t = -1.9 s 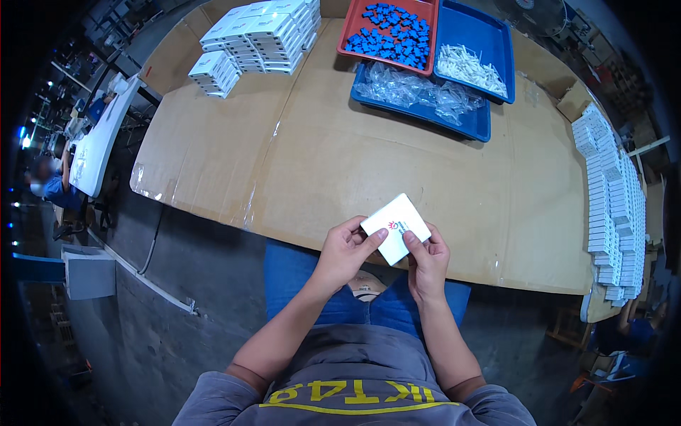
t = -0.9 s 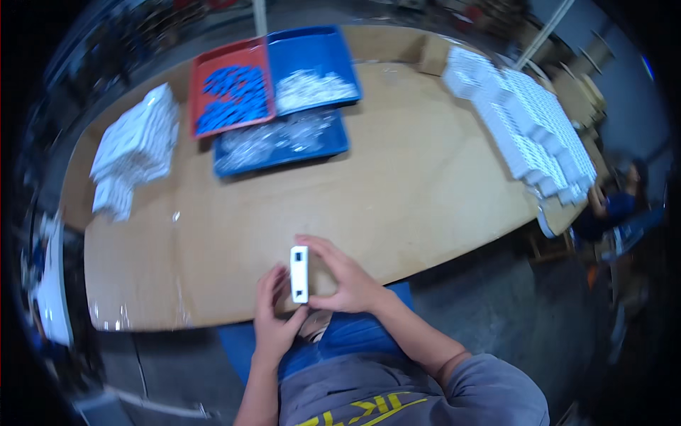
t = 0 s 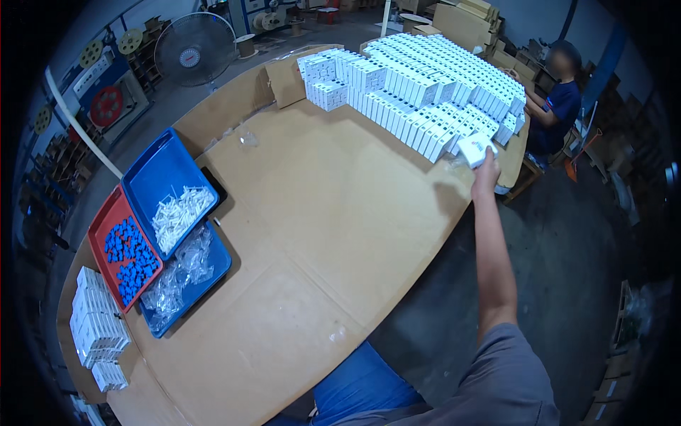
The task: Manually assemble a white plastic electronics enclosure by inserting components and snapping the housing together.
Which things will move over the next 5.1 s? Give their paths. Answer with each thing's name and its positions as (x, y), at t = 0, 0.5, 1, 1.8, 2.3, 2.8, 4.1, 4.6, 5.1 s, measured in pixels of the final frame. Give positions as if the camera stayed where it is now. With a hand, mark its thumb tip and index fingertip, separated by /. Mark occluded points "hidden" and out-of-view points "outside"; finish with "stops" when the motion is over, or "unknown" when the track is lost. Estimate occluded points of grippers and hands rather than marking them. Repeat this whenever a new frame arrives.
white square plastic enclosure: (477, 149) (491, 108) (480, 102) hidden hidden hidden hidden hidden hidden
white square plastic enclosure: (101, 376) (101, 376) (101, 376) (101, 376) (101, 376) (101, 376) (141, 329) (250, 349) (253, 351)
left hand: outside outside outside outside outside outside (197, 424)/(205, 412) (213, 361)/(235, 344) (211, 367)/(224, 343)
right hand: (489, 148)/(484, 145) (489, 103)/(496, 108) (470, 98)/(482, 97) (451, 147)/(447, 143) (268, 397)/(262, 388) (88, 293)/(91, 288) (136, 341)/(130, 329) (242, 364)/(236, 343) (238, 367)/(229, 347)

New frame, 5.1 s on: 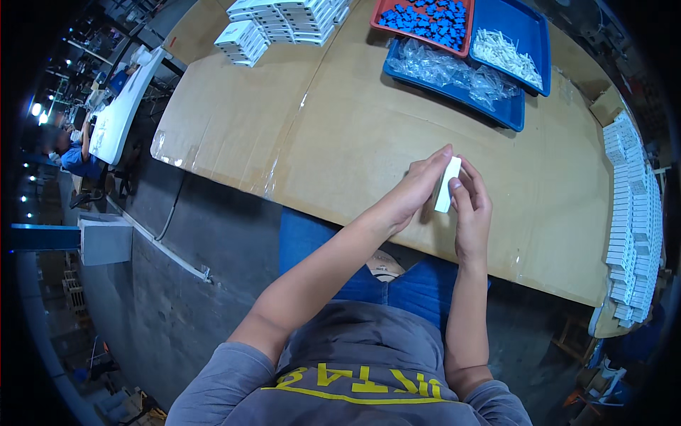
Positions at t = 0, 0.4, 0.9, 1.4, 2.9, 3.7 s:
white square plastic enclosure: (448, 184) (444, 184) (443, 184) (441, 192) (427, 205) (411, 217)
left hand: (450, 153)/(457, 154) (438, 154)/(460, 170) (438, 162)/(453, 170) (435, 168)/(447, 171) (433, 243)/(422, 160) (398, 185)/(425, 194)
right hand: (452, 181)/(456, 161) (430, 192)/(446, 157) (439, 213)/(448, 165) (439, 220)/(448, 166) (429, 239)/(439, 182) (396, 238)/(413, 187)

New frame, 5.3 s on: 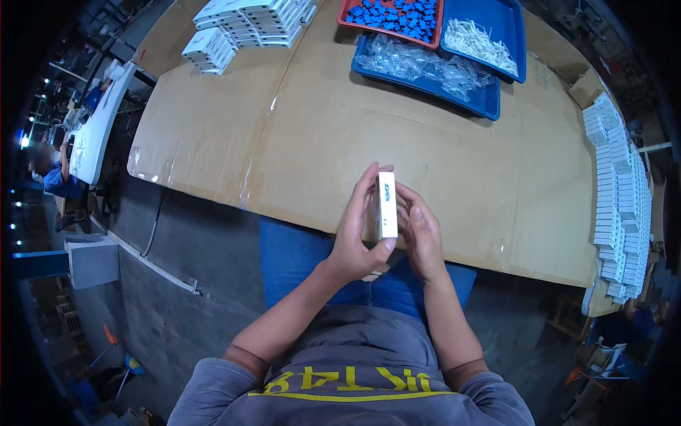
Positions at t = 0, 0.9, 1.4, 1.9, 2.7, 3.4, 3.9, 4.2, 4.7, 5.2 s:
white square plastic enclosure: (387, 204) (399, 225) (384, 226) (386, 220) (382, 218) (381, 221) (376, 206) (375, 205) (371, 206) (365, 213)
left hand: (396, 237)/(375, 167) (406, 271)/(399, 199) (366, 188)/(400, 199) (372, 195)/(398, 203) (372, 199)/(393, 206) (372, 203)/(391, 208) (366, 191)/(378, 180) (372, 196)/(371, 174) (371, 210)/(368, 174) (364, 224)/(356, 182)
right hand: (405, 208)/(395, 185) (406, 242)/(413, 186) (373, 255)/(385, 194) (376, 239)/(388, 189) (381, 240)/(387, 195) (393, 238)/(385, 200) (381, 239)/(388, 190) (376, 232)/(385, 194) (379, 236)/(380, 201) (376, 247)/(375, 207)

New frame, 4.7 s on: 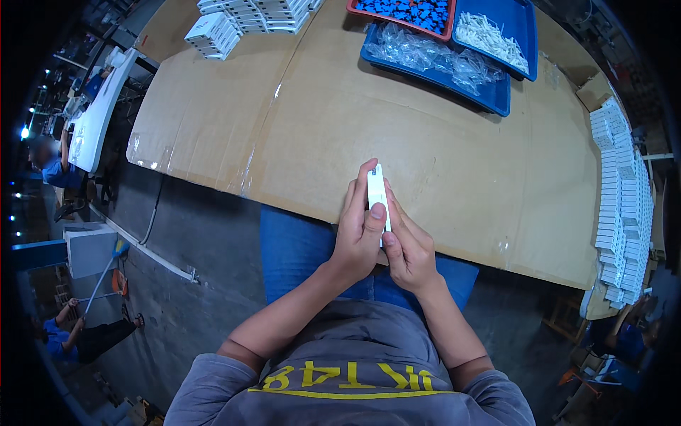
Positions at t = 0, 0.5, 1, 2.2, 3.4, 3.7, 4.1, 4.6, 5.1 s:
left hand: (378, 202)/(374, 165) (370, 216)/(362, 172) (379, 229)/(358, 169) (366, 241)/(356, 164) (362, 185)/(374, 167) (349, 178)/(380, 176) (358, 179)/(378, 183) (359, 176)/(383, 191) (368, 179)/(367, 150)
right hand: (385, 229)/(387, 193) (381, 240)/(382, 199) (373, 222)/(380, 189) (379, 224)/(380, 188) (399, 207)/(400, 167) (380, 223)/(381, 185) (382, 216)/(384, 184) (387, 218)/(387, 187) (388, 219)/(384, 184)

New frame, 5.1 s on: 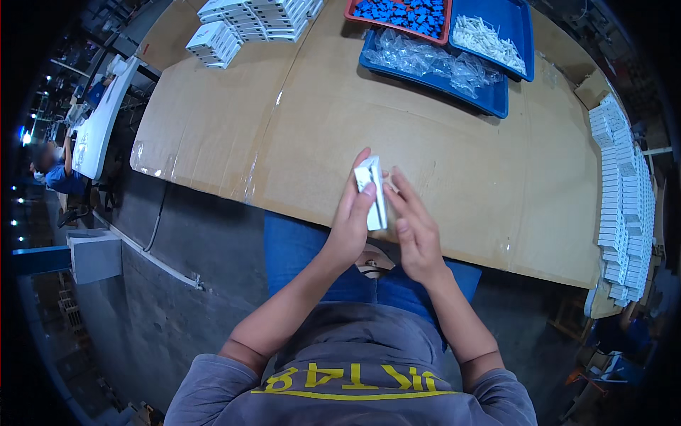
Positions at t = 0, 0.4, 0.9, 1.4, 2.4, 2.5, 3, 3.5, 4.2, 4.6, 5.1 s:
white square plastic enclosure: (372, 193) (373, 199) (361, 191) (364, 194) (376, 192) (376, 192) (377, 203) (380, 213) (380, 216) (373, 220) (371, 227)
left hand: (369, 184)/(368, 155) (365, 195)/(360, 152) (341, 184)/(355, 152) (339, 192)/(365, 158) (378, 184)/(373, 156) (378, 185)/(372, 155) (365, 205)/(378, 167) (357, 214)/(381, 163) (397, 244)/(377, 176) (383, 241)/(371, 185) (364, 245)/(366, 191)
right hand: (389, 223)/(385, 189) (379, 214)/(382, 186) (361, 223)/(373, 190) (370, 226)/(378, 195) (375, 220)/(386, 189) (377, 219)/(387, 190) (383, 228)/(390, 198) (406, 203)/(385, 200) (387, 211)/(386, 193) (378, 216)/(380, 192) (380, 225)/(377, 200)

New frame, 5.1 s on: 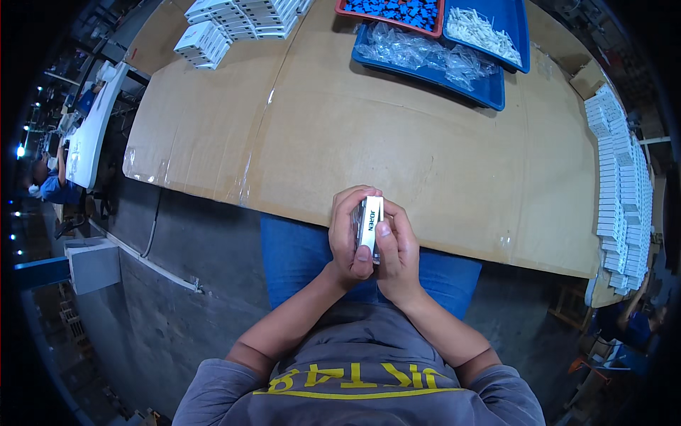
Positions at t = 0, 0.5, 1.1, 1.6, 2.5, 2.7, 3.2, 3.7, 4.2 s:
white square plastic enclosure: (370, 227) (383, 204) (391, 221) (401, 209) (367, 196) (365, 196) (363, 198) (360, 193) (367, 202)
left hand: (364, 247)/(364, 190) (393, 245)/(365, 169) (367, 192)/(407, 198) (369, 193)/(408, 197) (355, 186)/(374, 189) (354, 184)/(375, 191) (349, 187)/(374, 194) (349, 180)/(356, 160) (353, 182)/(360, 158)
right hand: (379, 225)/(375, 199) (409, 206)/(386, 190) (373, 258)/(386, 193) (389, 257)/(400, 186) (377, 223)/(384, 189) (380, 221)/(381, 192) (381, 221)/(380, 195) (379, 221)/(376, 190) (369, 220)/(379, 184)

